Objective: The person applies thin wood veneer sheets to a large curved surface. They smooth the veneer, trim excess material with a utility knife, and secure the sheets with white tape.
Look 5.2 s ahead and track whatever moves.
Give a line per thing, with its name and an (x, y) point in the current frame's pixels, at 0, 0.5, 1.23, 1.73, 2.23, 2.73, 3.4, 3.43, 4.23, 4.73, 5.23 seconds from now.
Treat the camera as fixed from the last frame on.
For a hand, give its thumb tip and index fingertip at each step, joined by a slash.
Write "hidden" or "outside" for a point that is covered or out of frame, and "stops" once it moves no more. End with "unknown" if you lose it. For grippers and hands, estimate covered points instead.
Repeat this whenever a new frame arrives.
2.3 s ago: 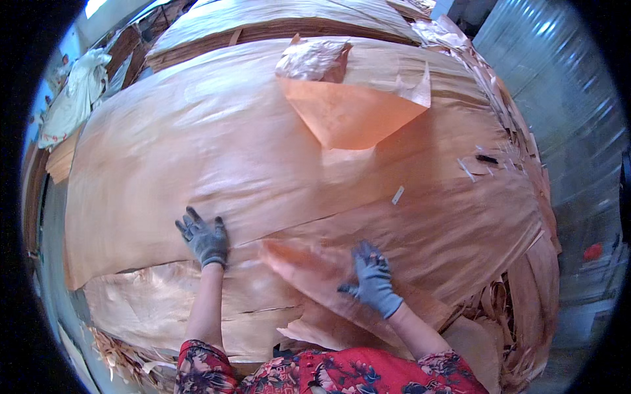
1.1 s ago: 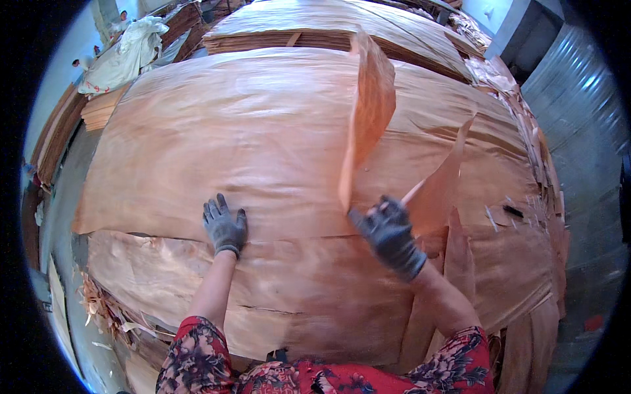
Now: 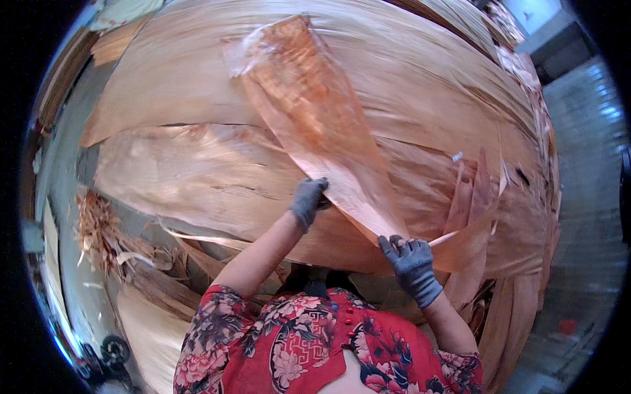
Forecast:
long veneer sheet: (330, 148) (328, 214) (355, 71) (314, 35) stops
tapered veneer patch: (479, 217) (479, 217) (467, 215) (453, 208) (453, 208) (453, 208) (492, 190) (490, 189) (363, 166) (280, 186) (282, 190)
short veneer piece: (456, 209) (456, 209) (469, 231) (453, 232) (459, 229) (455, 233) (465, 236) (465, 222) stops
black utility knife: (523, 176) (523, 176) (523, 176) (523, 176) (519, 172) (510, 232) (516, 258) (513, 260) (394, 252) (349, 233) (348, 226)
left hand: (327, 176)/(330, 177) (231, 140)/(240, 138) (359, 87)/(351, 61) (444, 213)/(452, 188) (444, 220)/(451, 193) (440, 214)/(450, 187) (443, 207)/(445, 171) (444, 214)/(445, 176) (309, 171)/(330, 165) (240, 186)/(243, 177) (230, 191)/(230, 188)
right hand: (396, 256)/(386, 239) (457, 282)/(487, 273) (487, 267)/(492, 267) (521, 193)/(524, 186) (524, 178)/(525, 179) (502, 227)/(507, 219) (511, 256)/(514, 252) (508, 257)/(511, 252) (401, 237)/(400, 228) (359, 225)/(354, 218) (337, 229)/(342, 218)

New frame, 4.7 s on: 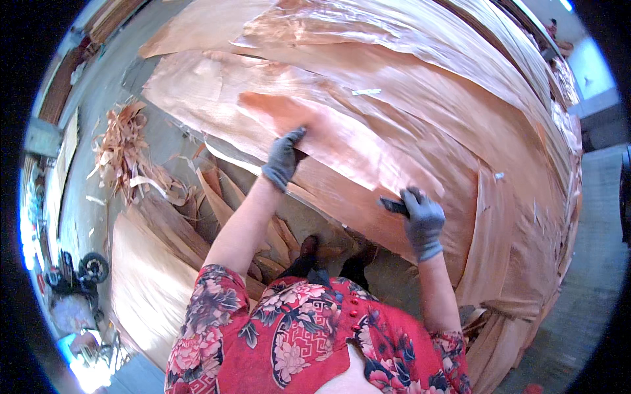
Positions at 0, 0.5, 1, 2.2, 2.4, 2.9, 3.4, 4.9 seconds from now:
tapered veneer patch: (340, 143) (339, 150) (350, 144) (316, 140) (325, 130) (327, 146) stops
black utility knife: (394, 206) (394, 199) (400, 184) (323, 139) (282, 127) (275, 119) (270, 120) (420, 179)
left hand: (301, 129)/(306, 123) (284, 135)/(284, 133) (295, 116)/(294, 122) (276, 128)/(269, 102) (273, 128)/(268, 102) (268, 124)/(266, 101) (267, 124)/(265, 101) (269, 134)/(247, 95)
right hand: (405, 202)/(403, 192) (383, 200)/(389, 191) (402, 169)/(393, 172) (329, 142)/(328, 149) (294, 136)/(293, 143) (285, 135)/(292, 130) (286, 139)/(288, 133) (429, 187)/(428, 184)

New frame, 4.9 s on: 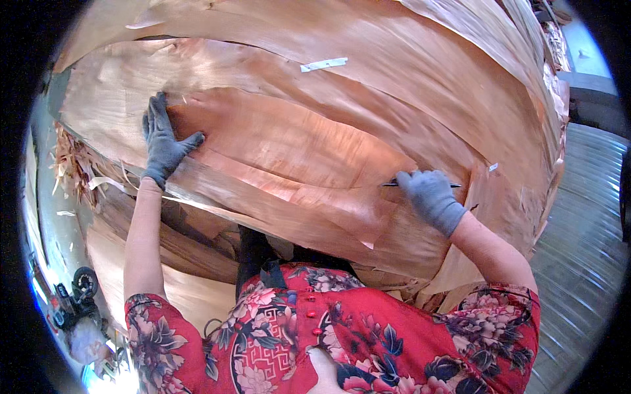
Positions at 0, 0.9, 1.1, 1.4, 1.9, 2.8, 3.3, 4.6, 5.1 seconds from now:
black utility knife: (399, 183) (208, 109) (200, 109) (234, 108) (354, 148) (376, 142) (289, 235) (310, 121) (296, 138)
narrow veneer offcut: hidden hidden hidden hidden hidden (286, 102) (208, 207) (122, 234) hidden
left hand: (199, 133)/(159, 94) (218, 128)/(166, 92) (218, 129)/(167, 92) (215, 132)/(165, 92) (209, 134)/(164, 94) (210, 131)/(165, 92) (208, 126)/(171, 91) (106, 209)/(99, 183) (241, 155)/(244, 121)
right hand: (410, 185)/(408, 182) (217, 108)/(214, 103) (211, 107)/(209, 104) (249, 111)/(247, 106) (364, 157)/(367, 154) (369, 156)/(384, 132) (284, 246)/(287, 234) (294, 134)/(306, 140) (294, 147)/(306, 150)

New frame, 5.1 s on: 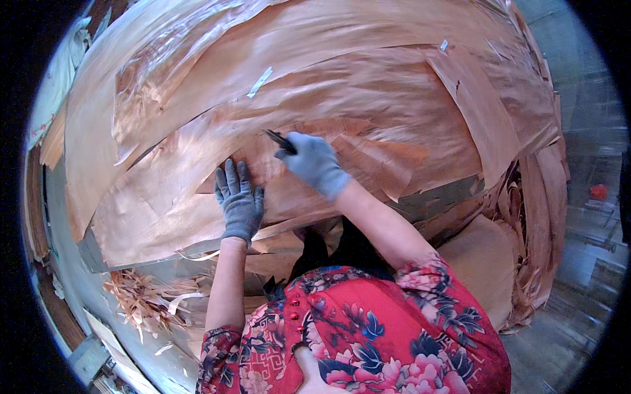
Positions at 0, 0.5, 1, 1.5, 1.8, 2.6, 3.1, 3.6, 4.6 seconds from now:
black utility knife: (282, 142) (409, 155) (377, 113) (364, 116) (376, 113) (353, 142) (374, 149) (419, 126) (363, 126)
left hand: (259, 186)/(243, 161) (262, 186)/(242, 162) (255, 184)/(239, 164) (307, 154)/(258, 142) (333, 144)/(304, 119) (331, 139)/(310, 117) (343, 143)/(301, 118) (348, 144)/(299, 119) (349, 140)/(298, 119)
right hand: (286, 148)/(296, 144) (402, 158)/(405, 148) (375, 120)/(382, 112) (368, 122)/(376, 112) (377, 120)/(378, 101) (364, 148)/(368, 143) (385, 152)/(389, 148) (431, 122)/(426, 119) (377, 121)/(374, 119)

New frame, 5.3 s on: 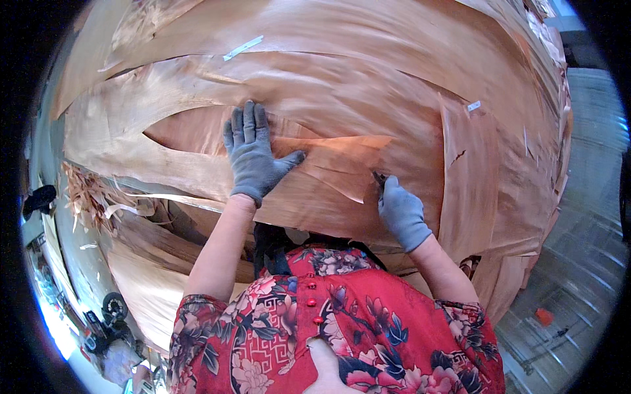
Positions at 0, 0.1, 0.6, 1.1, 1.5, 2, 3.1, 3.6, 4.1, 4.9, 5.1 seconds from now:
short veneer piece: (469, 177) (469, 177) (469, 177) (469, 177) (469, 177) (469, 177) (497, 140) outside (76, 56) (96, 67) (96, 67)
black utility knife: (380, 181) (382, 186) (369, 138) (352, 133) (338, 132) (337, 134) (483, 182) (145, 61) (56, 110) (79, 76) (87, 71)
forked veneer offcut: (357, 158) (357, 158) (345, 154) (336, 168) (326, 166) (200, 244) hidden hidden hidden hidden hidden
left hand: (300, 152)/(256, 103) (300, 152)/(257, 103) (306, 150)/(260, 100) (307, 151)/(263, 100) (292, 154)/(272, 107) (161, 254)/(155, 230) (215, 322)/(207, 316) (191, 299)/(186, 294) (170, 297)/(171, 298) (114, 258)/(117, 259) (82, 245)/(82, 246)
right hand: (385, 193)/(391, 189) (385, 199)/(392, 195) (376, 144)/(377, 128) (344, 148)/(344, 148) (329, 142)/(343, 140) (331, 145)/(346, 144) (483, 181)/(485, 184) (179, 42)/(200, 30) (75, 87)/(77, 83) (91, 70)/(94, 63) (98, 66)/(101, 59)

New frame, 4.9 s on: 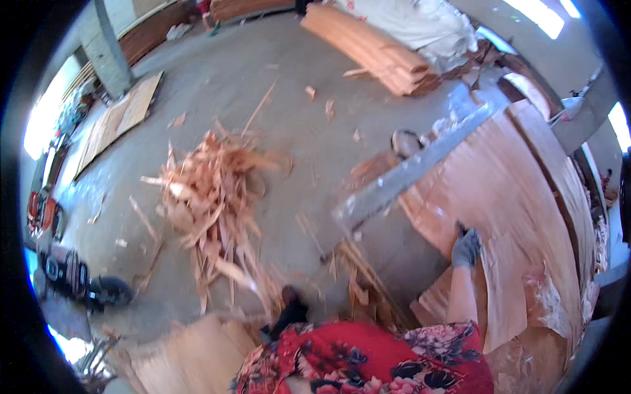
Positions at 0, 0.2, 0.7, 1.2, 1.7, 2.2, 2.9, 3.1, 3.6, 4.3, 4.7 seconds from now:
black utility knife: (462, 230) (462, 231) (465, 240) (466, 243) (466, 243) (466, 243) (466, 243) (466, 243) (466, 243) hidden hidden
white tape strip: hidden hidden hidden hidden (452, 140) (452, 140) (455, 145) (455, 143) (449, 93) (416, 106) (430, 108)
left hand: (247, 362)/(237, 356) (190, 293)/(182, 284) (204, 214)/(200, 211) (223, 133)/(219, 132) (292, 105)/(296, 103) (414, 115)/(418, 115) (450, 145)/(454, 140) (450, 140)/(450, 138) (443, 88)/(447, 89) (411, 88)/(423, 83) (424, 116)/(439, 116)
right hand: (461, 233)/(468, 233) (462, 237)/(469, 236) (462, 245)/(475, 243) (435, 225)/(451, 221) (455, 176)/(465, 176) (457, 170)/(465, 174) (457, 170)/(464, 178) (458, 169)/(463, 177) (455, 145)/(457, 149) (415, 120)/(412, 119) (417, 119)/(420, 123)

